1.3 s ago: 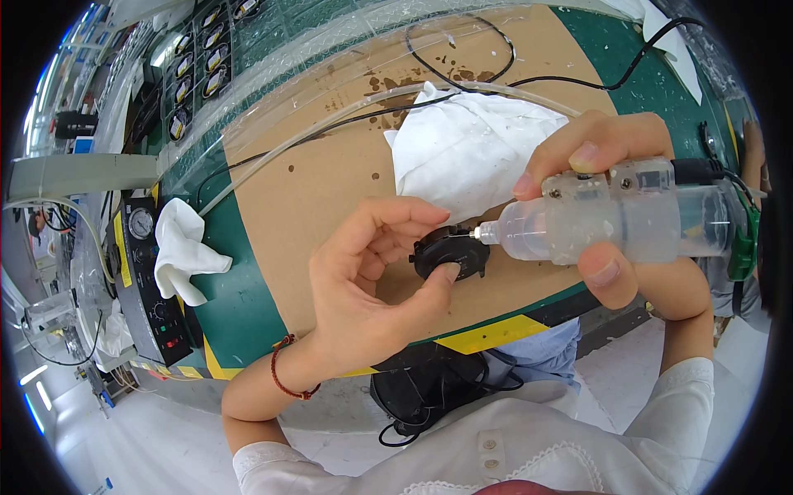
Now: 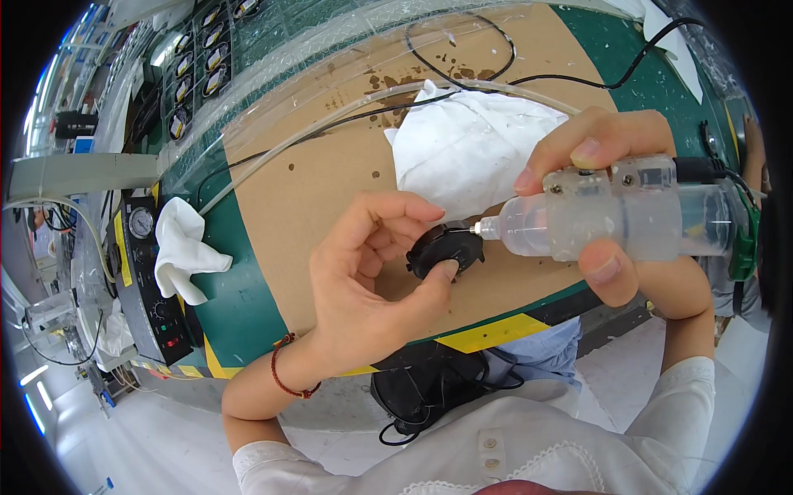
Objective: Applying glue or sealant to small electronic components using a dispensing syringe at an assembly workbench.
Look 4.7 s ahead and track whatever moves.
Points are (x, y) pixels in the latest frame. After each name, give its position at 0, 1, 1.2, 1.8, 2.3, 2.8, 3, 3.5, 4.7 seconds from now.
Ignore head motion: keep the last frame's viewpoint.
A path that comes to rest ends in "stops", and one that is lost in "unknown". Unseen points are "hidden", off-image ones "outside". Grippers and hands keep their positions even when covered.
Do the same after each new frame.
round black watch case: (446, 250) (447, 251) (446, 251) (445, 252) (443, 252) (442, 251) (441, 251) hidden (474, 262)
clear glue dispensing syringe: hidden (614, 220) (613, 220) (614, 222) (615, 222) (616, 223) (616, 223) (617, 223) (601, 74)

